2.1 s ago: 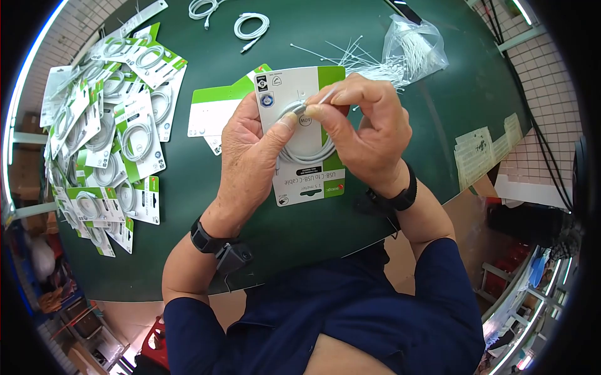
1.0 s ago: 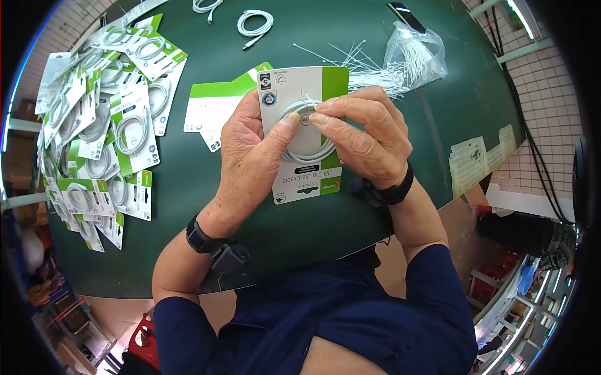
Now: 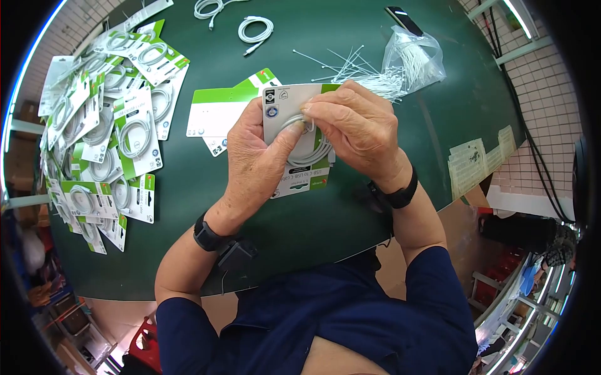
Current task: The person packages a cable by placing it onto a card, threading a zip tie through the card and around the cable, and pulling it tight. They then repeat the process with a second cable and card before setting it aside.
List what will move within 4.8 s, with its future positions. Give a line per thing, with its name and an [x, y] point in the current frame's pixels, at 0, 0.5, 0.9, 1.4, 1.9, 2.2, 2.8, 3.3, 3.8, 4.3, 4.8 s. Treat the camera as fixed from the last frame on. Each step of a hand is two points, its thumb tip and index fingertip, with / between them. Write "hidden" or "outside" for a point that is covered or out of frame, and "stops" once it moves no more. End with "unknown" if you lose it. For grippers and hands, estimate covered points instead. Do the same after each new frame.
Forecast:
green and white cable packaging card: [300, 141] [300, 140] [319, 150] [318, 153] [314, 159] [320, 170] [284, 147] [302, 124] [306, 129] [310, 134] [301, 128]
coiled white USB cable: [303, 142] [304, 142] [310, 155] [301, 157] [296, 165] [308, 177] [284, 135] [290, 112] [284, 115] [290, 123] [292, 114]
white zip tie: [309, 120] [311, 118] [323, 140] [324, 144] [311, 142] [321, 122] hidden hidden hidden hidden hidden
left hand: [300, 123]/[293, 102] [299, 126]/[292, 103] [317, 143]/[307, 111] [319, 148]/[308, 116] [322, 148]/[303, 120] [324, 156]/[307, 137] [275, 106]/[264, 84] [280, 104]/[255, 77] [313, 148]/[306, 136] [315, 143]/[303, 139] [309, 141]/[301, 131]
right hand: [314, 114]/[311, 107] [322, 109]/[316, 95] [326, 96]/[317, 103] [323, 113]/[324, 123] [306, 111]/[324, 108] [309, 99]/[325, 99] [290, 131]/[282, 118] [305, 96]/[300, 100] [307, 96]/[303, 102] [303, 101]/[305, 111] [306, 94]/[305, 101]

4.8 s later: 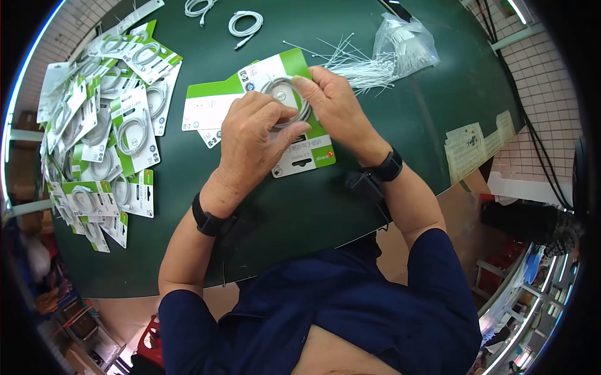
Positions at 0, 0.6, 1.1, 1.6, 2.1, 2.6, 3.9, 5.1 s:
green and white cable packaging card: [289, 114] [291, 110] [291, 110] [298, 92] [282, 111] [287, 121] [82, 163] [82, 163]
coiled white USB cable: [284, 103] [286, 99] [284, 100] [293, 88] [278, 105] [291, 110] [76, 168] [76, 168]
white zip tie: hidden hidden hidden [295, 55] [273, 79] hidden hidden hidden
coiled white USB cable: [245, 24] [245, 24] [245, 24] [245, 24] [245, 24] [245, 24] [245, 24] [271, 68]
left hand: [299, 127]/[291, 118] [295, 130]/[298, 117] [302, 122]/[295, 117] [266, 94]/[241, 70] [271, 100]/[272, 89] [271, 153]/[270, 135] [203, 110]/[205, 97] [282, 92]/[278, 85]
right hand: [295, 81]/[295, 89] [295, 82]/[293, 77] [296, 83]/[297, 78] [316, 67]/[310, 53] [297, 95]/[295, 73] [298, 102]/[292, 83] [289, 104]/[281, 102] [315, 80]/[289, 72]

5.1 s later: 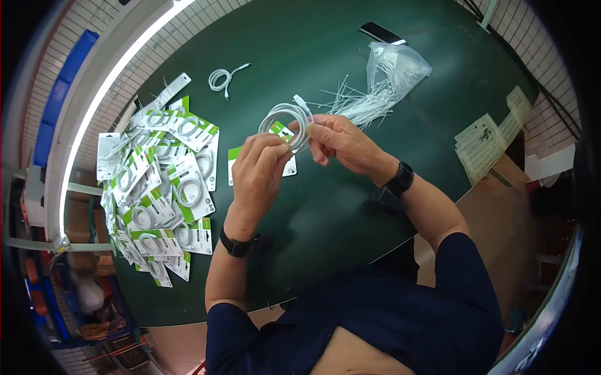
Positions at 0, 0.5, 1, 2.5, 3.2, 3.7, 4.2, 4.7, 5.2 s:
coiled white USB cable: [285, 128] [293, 144] [284, 144] [287, 167] [292, 188] [293, 184] [297, 182] [298, 184] [293, 177]
left hand: [288, 150]/[282, 146] [295, 170]/[290, 166] [291, 160]/[290, 147] [254, 146]/[283, 149] [281, 174]/[292, 164] [294, 186]/[299, 165] [296, 175]/[298, 160] [296, 174]/[300, 163] [289, 170]/[288, 151]
right hand: [307, 136]/[292, 133] [298, 153]/[286, 140] [291, 165]/[282, 148] [288, 149]/[286, 171] [292, 180]/[301, 194] [293, 179]/[303, 182] [296, 173]/[304, 187] [295, 174]/[302, 181] [297, 170]/[302, 176]

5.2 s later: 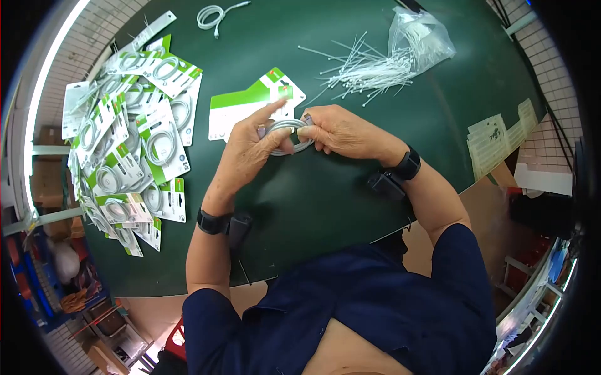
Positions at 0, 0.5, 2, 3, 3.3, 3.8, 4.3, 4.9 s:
coiled white USB cable: [288, 136] [291, 99] [291, 140] [324, 79] [326, 83] [328, 76] [296, 105] [292, 132]
green and white cable packaging card: [249, 113] [249, 113] [249, 113] [249, 113] [257, 111] [245, 95] [300, 144] [289, 168]
left hand: [290, 129]/[290, 105] [334, 135]/[320, 84] [292, 173]/[309, 166] [268, 136]/[260, 92] [271, 129]/[261, 90] [224, 111]/[230, 104] [287, 159]/[284, 156] [276, 176]/[291, 168]
right hand: [299, 129]/[303, 137] [308, 92]/[304, 111] [316, 174]/[305, 153] [333, 111]/[335, 100] [333, 112]/[333, 101] [336, 112]/[335, 100] [301, 133]/[300, 126] [303, 157]/[301, 154]

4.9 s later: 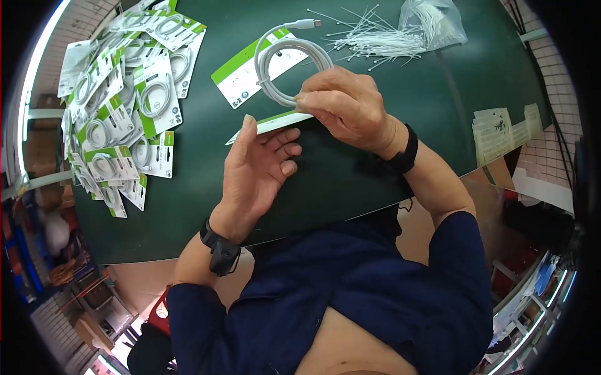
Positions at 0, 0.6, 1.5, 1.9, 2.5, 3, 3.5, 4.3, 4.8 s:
coiled white USB cable: [294, 72] [300, 59] [293, 68] [296, 70] [298, 70] [293, 67] [240, 48] [258, 55] [260, 55]
green and white cable packaging card: [286, 121] [295, 76] [296, 81] [298, 84] [298, 82] [293, 82] [262, 56] [277, 62] [279, 62]
left hand: [271, 122]/[288, 118] [291, 93]/[296, 77] [287, 68]/[289, 68] [290, 72]/[294, 80] [291, 72]/[295, 77] [290, 72]/[288, 70] [237, 51]/[231, 44] [255, 57]/[251, 47] [260, 58]/[250, 44]
right hand: [302, 102]/[301, 94] [315, 90]/[311, 77] [304, 101]/[297, 84] [308, 100]/[297, 89] [308, 102]/[301, 90] [304, 92]/[298, 83] [380, 48]/[379, 39] [378, 47]/[380, 44] [386, 41]/[388, 41]

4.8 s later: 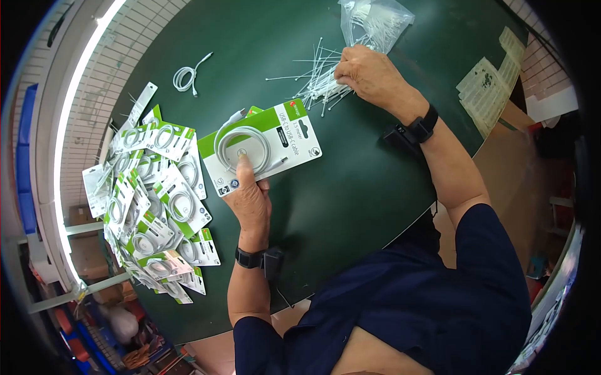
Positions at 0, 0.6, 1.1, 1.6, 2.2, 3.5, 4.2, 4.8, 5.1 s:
coiled white USB cable: [242, 151] [254, 161] [261, 164] [265, 164] [266, 164] hidden hidden hidden [342, 199]
green and white cable packaging card: [262, 145] [270, 157] [273, 160] [275, 159] [275, 158] [337, 227] [336, 229] [333, 228] [316, 204]
white zip tie: hidden hidden hidden hidden hidden [324, 175] [320, 187] [312, 181] [301, 161]
left hand: [244, 156]/[231, 144] [252, 166]/[241, 155] [257, 170]/[251, 162] [260, 170]/[257, 163] [261, 170]/[259, 164] [323, 227]/[327, 213] [324, 225]/[326, 212] [321, 219]/[320, 205] [313, 205]/[303, 192]
right hand: [340, 77]/[341, 75] [343, 82]/[342, 79] [338, 79]/[337, 76] [337, 83]/[336, 75] [337, 80]/[336, 74] [316, 193]/[307, 192] [317, 199]/[310, 197] [319, 201]/[313, 200] [296, 162]/[288, 148]

